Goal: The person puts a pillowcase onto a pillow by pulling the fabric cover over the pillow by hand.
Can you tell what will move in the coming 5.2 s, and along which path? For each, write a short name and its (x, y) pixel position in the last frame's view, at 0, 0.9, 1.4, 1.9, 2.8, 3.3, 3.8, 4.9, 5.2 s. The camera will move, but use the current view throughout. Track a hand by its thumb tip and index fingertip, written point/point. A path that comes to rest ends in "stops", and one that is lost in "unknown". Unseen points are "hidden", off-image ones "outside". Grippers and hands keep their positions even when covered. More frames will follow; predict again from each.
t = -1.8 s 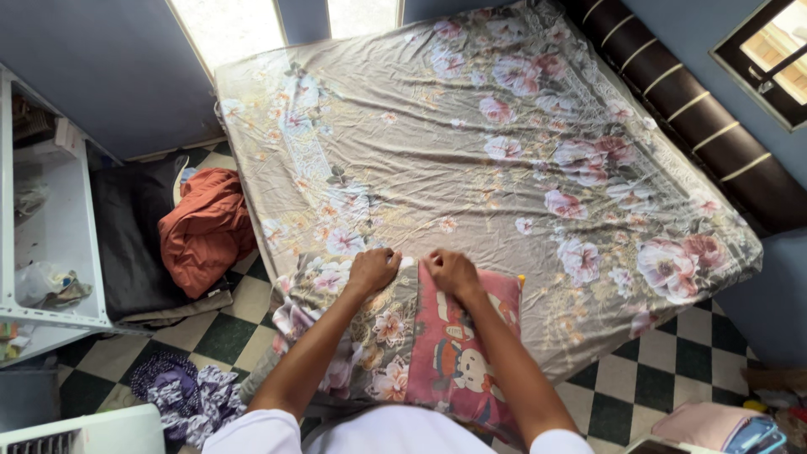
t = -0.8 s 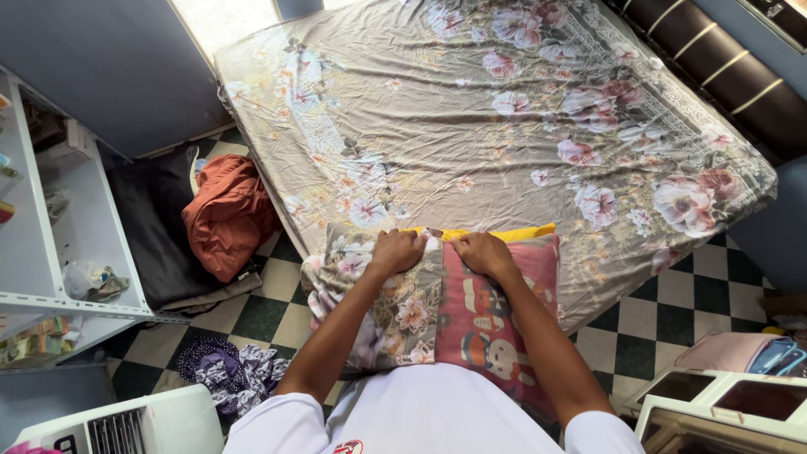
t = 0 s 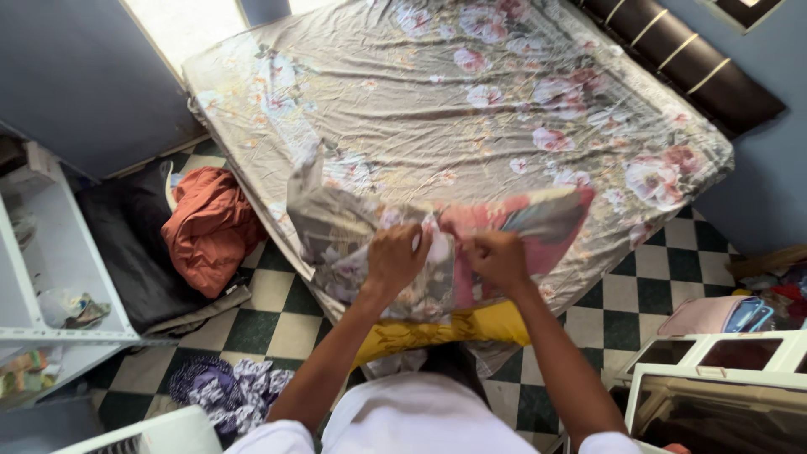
pink cartoon-print pillow: (511, 237) (502, 252) (495, 258) (502, 262) (503, 274) (535, 245) (482, 235) (483, 251) (476, 264)
grey floral pillowcase: (368, 250) (358, 270) (359, 271) (359, 272) (362, 290) (366, 270) (359, 251) (362, 263) (370, 271)
left hand: (430, 230)/(417, 242) (421, 243)/(408, 225) (417, 237)/(412, 231) (443, 242)/(435, 232) (398, 245)/(387, 246) (406, 224)/(399, 229) (417, 273)/(402, 275) (429, 265)/(412, 275) (407, 211)/(400, 200)
right hand: (465, 236)/(467, 237) (438, 251)/(451, 253) (439, 234)/(445, 215) (454, 237)/(445, 217) (448, 245)/(449, 237) (486, 231)/(486, 230) (461, 283)/(473, 279) (430, 249)/(433, 224) (444, 214)/(447, 208)

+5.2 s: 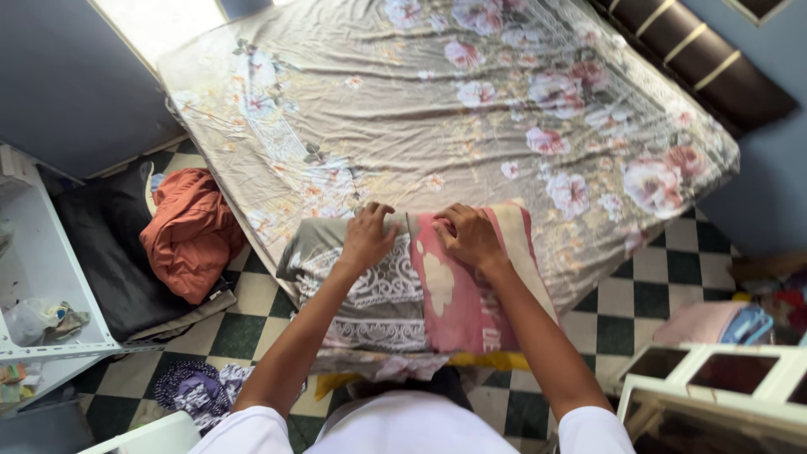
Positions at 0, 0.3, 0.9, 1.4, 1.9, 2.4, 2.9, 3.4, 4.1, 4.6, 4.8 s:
pink cartoon-print pillow: (469, 280) (475, 282) (485, 291) (488, 301) (491, 301) (498, 266) (497, 283) (507, 282) (522, 278) (530, 289) (524, 291)
grey floral pillowcase: (358, 288) (368, 294) (376, 298) (379, 311) (369, 315) (355, 286) (344, 292) (348, 299) (391, 308) (397, 324) (391, 329)
left hand: (397, 224)/(391, 211) (405, 228)/(402, 217) (428, 226)/(425, 223) (429, 242)/(426, 240) (427, 253)/(429, 244) (426, 322)/(435, 298) (413, 271)/(403, 237) (410, 285)/(401, 268) (429, 275)/(423, 273) (435, 285)/(429, 285) (437, 280)/(422, 279)
right hand: (435, 228)/(438, 221) (435, 217)/(438, 211) (442, 226)/(444, 225) (446, 232)/(452, 237) (469, 236)/(460, 235) (458, 283)/(459, 283) (448, 309)/(455, 308) (459, 277)/(465, 251) (470, 264)/(474, 250) (476, 273)/(479, 259) (472, 282)/(473, 262)

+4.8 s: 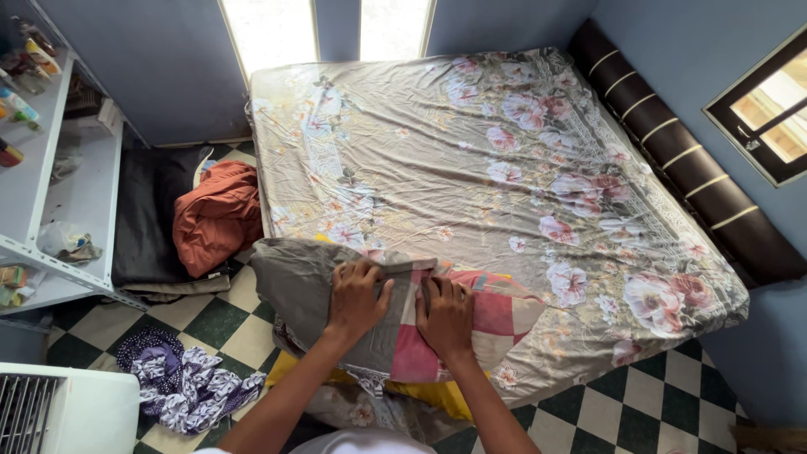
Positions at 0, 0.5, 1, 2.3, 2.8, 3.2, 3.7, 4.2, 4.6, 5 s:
pink cartoon-print pillow: (464, 323) (461, 325) (463, 325) (481, 281) (469, 323) (455, 358) (449, 361) (449, 367) (451, 330) (445, 332)
grey floral pillowcase: (330, 309) (328, 309) (328, 309) (335, 250) (339, 295) (344, 316) (338, 321) (334, 332) (338, 302) (338, 305)
left hand: (389, 283)/(377, 279) (387, 278)/(383, 270) (385, 275)/(380, 268) (418, 239)/(400, 253) (399, 243)/(393, 233) (392, 277)/(382, 268) (386, 289)/(380, 284) (366, 304)/(365, 298) (365, 281)/(368, 275) (374, 277)/(364, 282)
right hand: (419, 295)/(427, 279) (415, 289)/(426, 284) (424, 287)/(434, 286) (468, 248)/(462, 243) (430, 308)/(425, 296) (433, 273)/(442, 263) (435, 278)/(439, 280) (441, 275)/(437, 275) (442, 253)/(437, 252) (427, 252)/(429, 256)

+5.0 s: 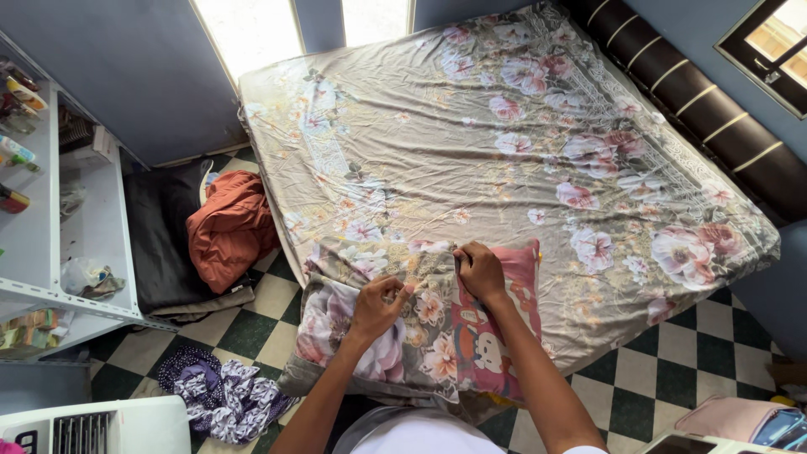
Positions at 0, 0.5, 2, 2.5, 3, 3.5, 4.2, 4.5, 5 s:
pink cartoon-print pillow: (492, 330) (492, 334) (489, 338) (489, 339) (507, 298) (499, 293) (495, 300) stops
grey floral pillowcase: (378, 322) (379, 316) (377, 330) (377, 333) (372, 317) (372, 303) (369, 310) (370, 307) (370, 302)
left hand: (412, 288)/(400, 293) (428, 243)/(424, 246) (418, 264)/(406, 263) (416, 264)/(408, 280) (415, 260)/(409, 280) (424, 278)/(413, 290) (421, 268)/(409, 250) (418, 254)/(418, 253) (441, 257)/(440, 254)
right hand: (457, 251)/(459, 254) (458, 254)/(461, 257) (460, 259)/(466, 261) (463, 261)/(466, 263) (486, 252)/(487, 259) (467, 264)/(475, 268) (448, 258)/(455, 250) (450, 257)/(457, 253) (475, 274)/(473, 271)

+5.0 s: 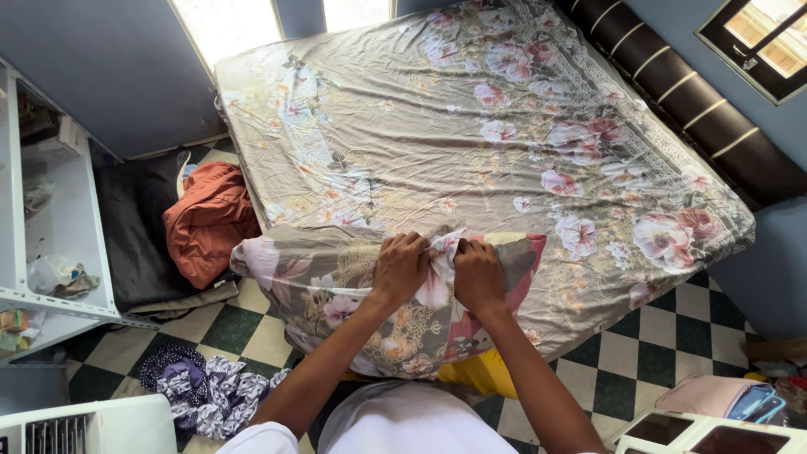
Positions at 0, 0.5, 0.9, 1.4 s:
pink cartoon-print pillow: (489, 293) (491, 296) (486, 303) (481, 308)
left hand: (427, 251)/(426, 248) (438, 250)/(435, 245) (431, 269)/(412, 253) (427, 267)/(409, 255)
right hand: (462, 267)/(460, 264) (464, 274)/(461, 266) (450, 259)/(453, 246) (445, 255)/(448, 248)

